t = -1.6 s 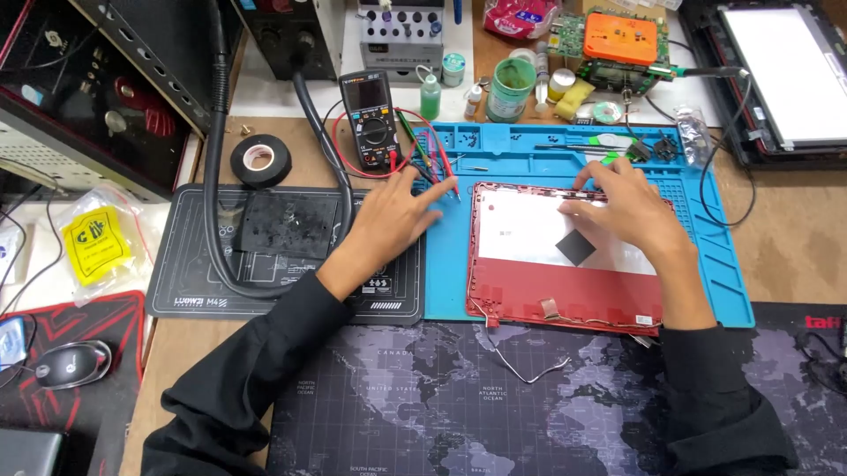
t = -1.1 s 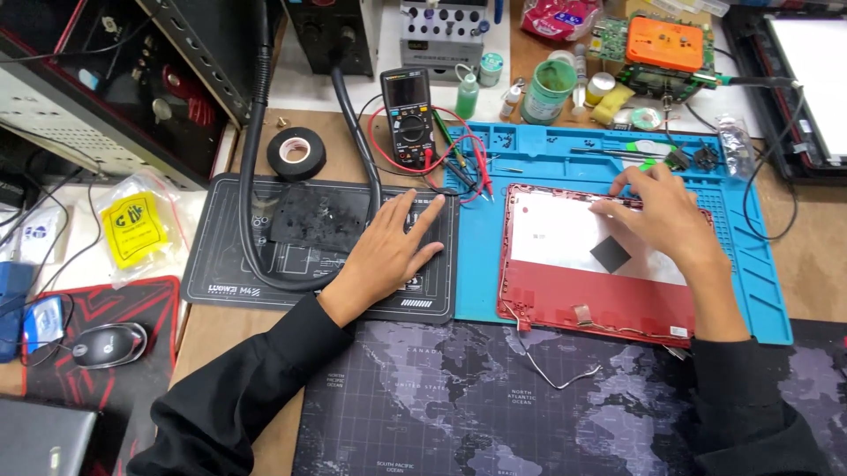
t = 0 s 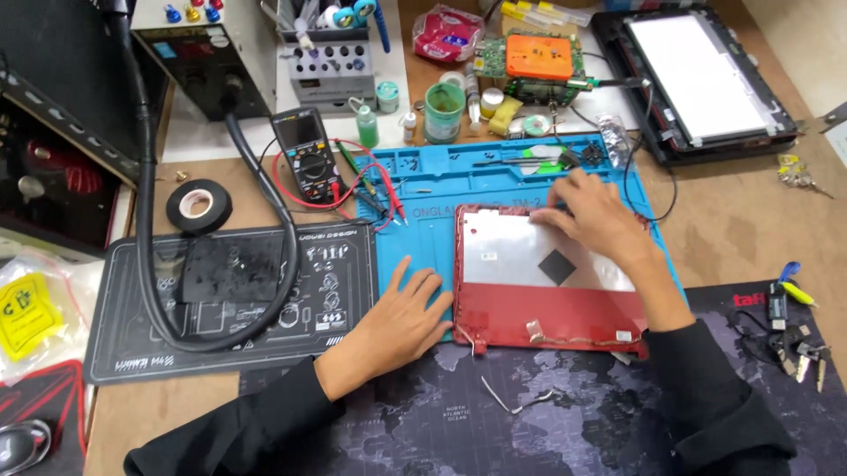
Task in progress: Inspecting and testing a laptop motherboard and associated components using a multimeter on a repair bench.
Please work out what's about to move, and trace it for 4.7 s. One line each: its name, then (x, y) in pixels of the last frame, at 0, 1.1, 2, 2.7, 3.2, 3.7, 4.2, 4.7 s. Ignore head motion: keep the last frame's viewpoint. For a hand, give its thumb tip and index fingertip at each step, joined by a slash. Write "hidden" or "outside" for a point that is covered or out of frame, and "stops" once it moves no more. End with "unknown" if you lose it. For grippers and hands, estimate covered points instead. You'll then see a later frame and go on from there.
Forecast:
green laptop motherboard: (527, 61) (527, 59) (528, 71) (447, 189) (365, 295) (364, 300) stops
orange component tray: (539, 57) (539, 54) (543, 69) (459, 186) (373, 294) (372, 300) (378, 301) (393, 279)
left hand: (450, 323)/(446, 300) (505, 53)/(477, 49) (487, 73)/(475, 66) (388, 202)/(380, 189) (307, 323)/(303, 292) (306, 319)/(300, 271) (306, 290)/(306, 254) (344, 346)/(320, 268)
right hand: (532, 216)/(553, 210) (571, 75)/(578, 78) (589, 72)/(583, 88) (522, 175)/(515, 175) (428, 279)/(431, 278) (404, 311)/(412, 262) (405, 340)/(395, 269) (418, 314)/(406, 241)

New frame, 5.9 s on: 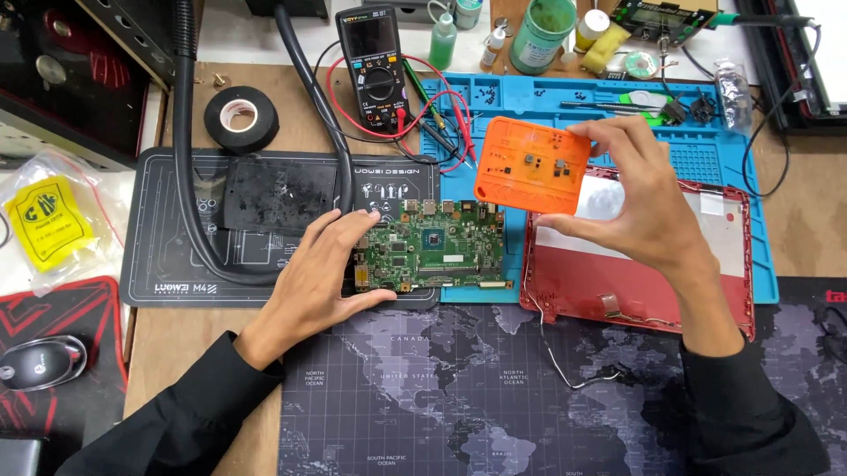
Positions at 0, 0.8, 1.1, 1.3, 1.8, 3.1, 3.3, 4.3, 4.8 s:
orange component tray: (532, 165) (515, 185) (514, 185) (515, 184) (524, 170) (521, 175) stops
left hand: (397, 296)/(376, 220) (400, 294)/(391, 223) (400, 294)/(396, 223) (399, 295)/(397, 228) (397, 295)/(397, 236) (397, 295)/(395, 241) stops
right hand: (541, 225)/(572, 136) (527, 248)/(554, 147) (526, 248)/(554, 145) (525, 246)/(556, 145) (533, 229)/(571, 133) (529, 237)/(567, 136) stops

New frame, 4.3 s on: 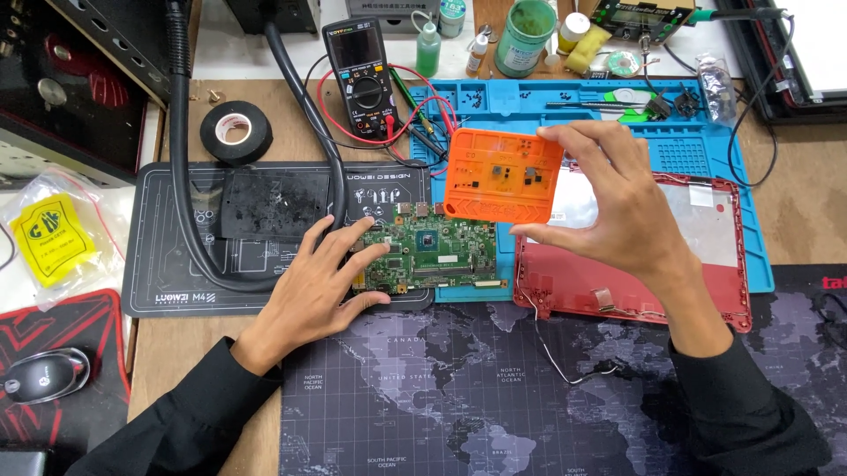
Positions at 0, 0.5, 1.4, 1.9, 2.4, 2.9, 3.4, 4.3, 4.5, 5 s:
green laptop motherboard: (425, 249) (425, 249) (425, 249) (426, 249) (424, 256) (423, 280) (414, 290) (417, 283) (416, 283) (426, 274)
orange component tray: (503, 177) (503, 178) (499, 179) (501, 177) (502, 173) (464, 203) (443, 197) stops
left hand: (392, 298)/(386, 247) (391, 298)/(385, 247) (392, 298)/(386, 247) (392, 298)/(386, 248) (390, 305)/(385, 252) (383, 334)/(382, 289) (368, 340)/(373, 290) (370, 332)/(373, 282) (370, 330)/(374, 279) (381, 320)/(384, 266)
right hand: (515, 237)/(546, 135) (514, 237)/(546, 135) (511, 240)/(543, 136) (513, 238)/(545, 135) (516, 232)/(545, 133) (482, 243)/(487, 166) (460, 235)/(464, 164) (509, 242)/(514, 220) (510, 248)/(509, 232) (523, 222)/(538, 221)

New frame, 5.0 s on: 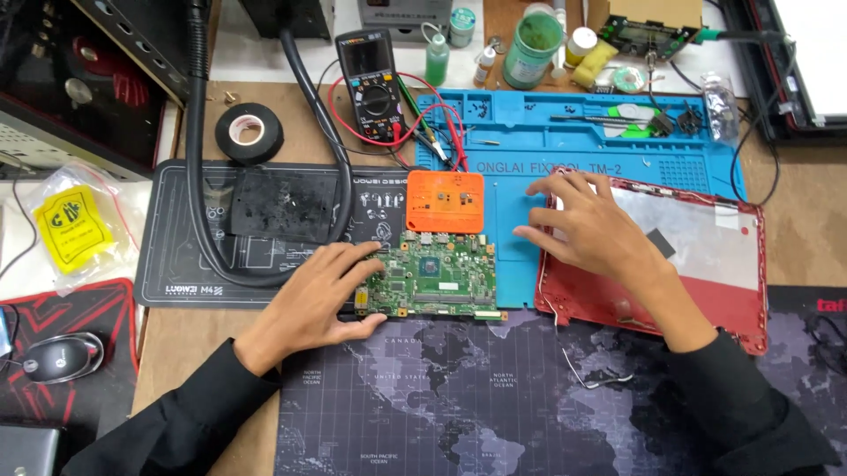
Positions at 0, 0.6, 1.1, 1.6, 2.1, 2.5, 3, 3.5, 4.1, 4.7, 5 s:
red laptop screen lid: (652, 258) (652, 258) (652, 258) (652, 258) (652, 258) (652, 258) (652, 258) (652, 258) (652, 258) (668, 259) (706, 243)
left hand: (381, 320)/(386, 267) (389, 320)/(387, 263) (383, 319)/(383, 268) (361, 279)/(354, 254) (362, 276)/(357, 252) (361, 273)/(355, 249) (360, 272)/(355, 249) (358, 253)/(357, 241) (523, 257)/(533, 251) (579, 235)/(578, 221) (613, 217)/(622, 207)
right hand: (523, 230)/(538, 230) (315, 160)/(306, 124) (320, 65)/(318, 24) (327, 62)/(329, 19) (327, 66)/(323, 23) (327, 54)/(327, 20) (313, 76)/(322, 47) (509, 197)/(507, 161) (625, 251)/(644, 207) (747, 248)/(775, 234) (792, 233)/(807, 224)

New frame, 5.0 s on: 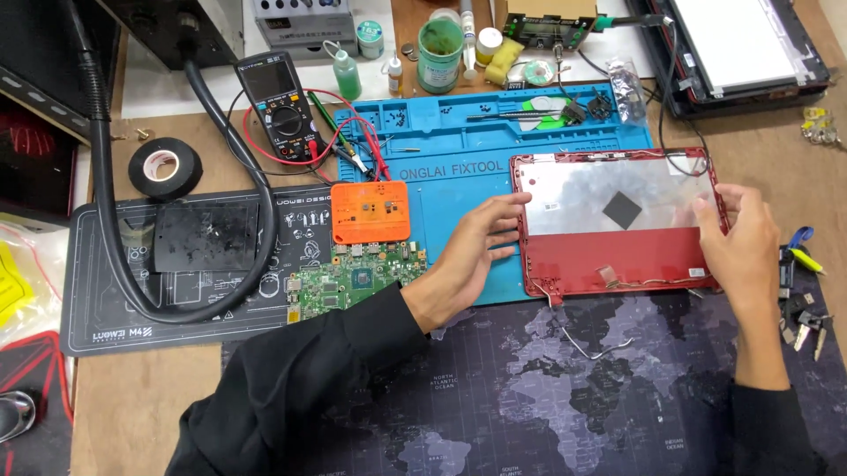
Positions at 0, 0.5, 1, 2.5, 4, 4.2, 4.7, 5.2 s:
orange component tray: (371, 212) (371, 212) (371, 212) (462, 192) (452, 199) stops
black digital multimeter: (282, 106) (282, 106) (282, 106) (282, 106) (280, 93) (278, 91) stops
red and black test probe leads: (367, 149) (367, 149) (367, 149) (367, 149) (366, 126) (363, 132) (365, 140) (365, 140)
left hand: (518, 209)/(533, 197) (439, 186)/(442, 168) (315, 148)/(313, 129) (321, 175)/(329, 151) (268, 93)/(263, 61) (271, 98)/(245, 51) (336, 214)/(346, 191) (337, 220)/(347, 199)
right hand: (703, 201)/(718, 191) (643, 192)/(634, 172) (432, 174)/(429, 167) (497, 171)/(489, 157) (360, 138)/(361, 118) (350, 133)/(359, 119) (382, 346)/(372, 245) (397, 322)/(382, 239)

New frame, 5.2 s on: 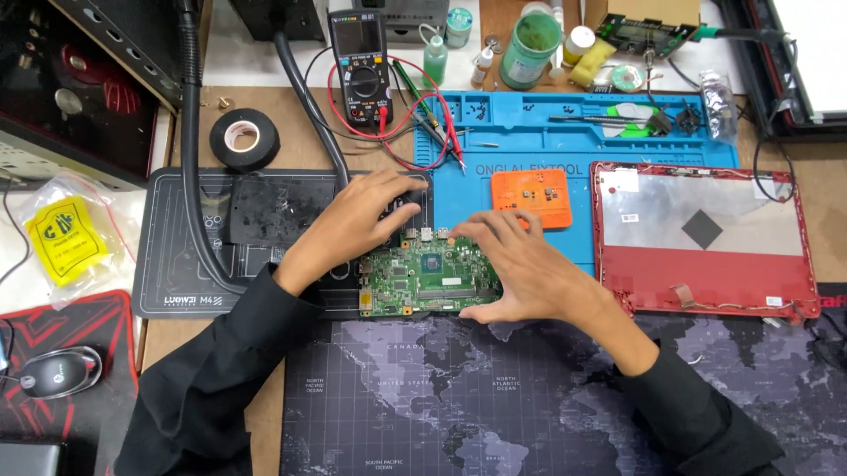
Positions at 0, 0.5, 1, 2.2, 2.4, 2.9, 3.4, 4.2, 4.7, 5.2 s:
green laptop motherboard: (431, 275) (432, 271) (432, 270) (421, 278) (421, 278) (421, 278) (421, 278) (431, 270) (431, 249) (424, 250)
black hot air station hose: (246, 288) (246, 288) (246, 288) (204, 299) (192, 296) (200, 291) (243, 289) (260, 281) stops
flat black metal plate: (281, 209) (281, 209) (281, 209) (281, 209) (267, 212) (286, 205) (312, 206) (329, 205) (330, 214) (315, 225)
left hand: (419, 209)/(427, 188) (416, 252)/(416, 212) (324, 226)/(322, 180) (294, 256)/(300, 227) (285, 253)/(292, 232) (274, 253)/(286, 237) (305, 270)/(331, 245) (348, 248)/(345, 175) (353, 251)/(346, 177) (342, 264)/(344, 193)
right hand: (462, 318)/(455, 232) (462, 312)/(455, 233) (464, 313)/(452, 238) (349, 264)/(340, 207) (307, 262)/(296, 179) (336, 250)/(302, 167) (405, 286)/(404, 193) (458, 314)/(443, 230) (455, 292)/(448, 215) (454, 293)/(445, 223)

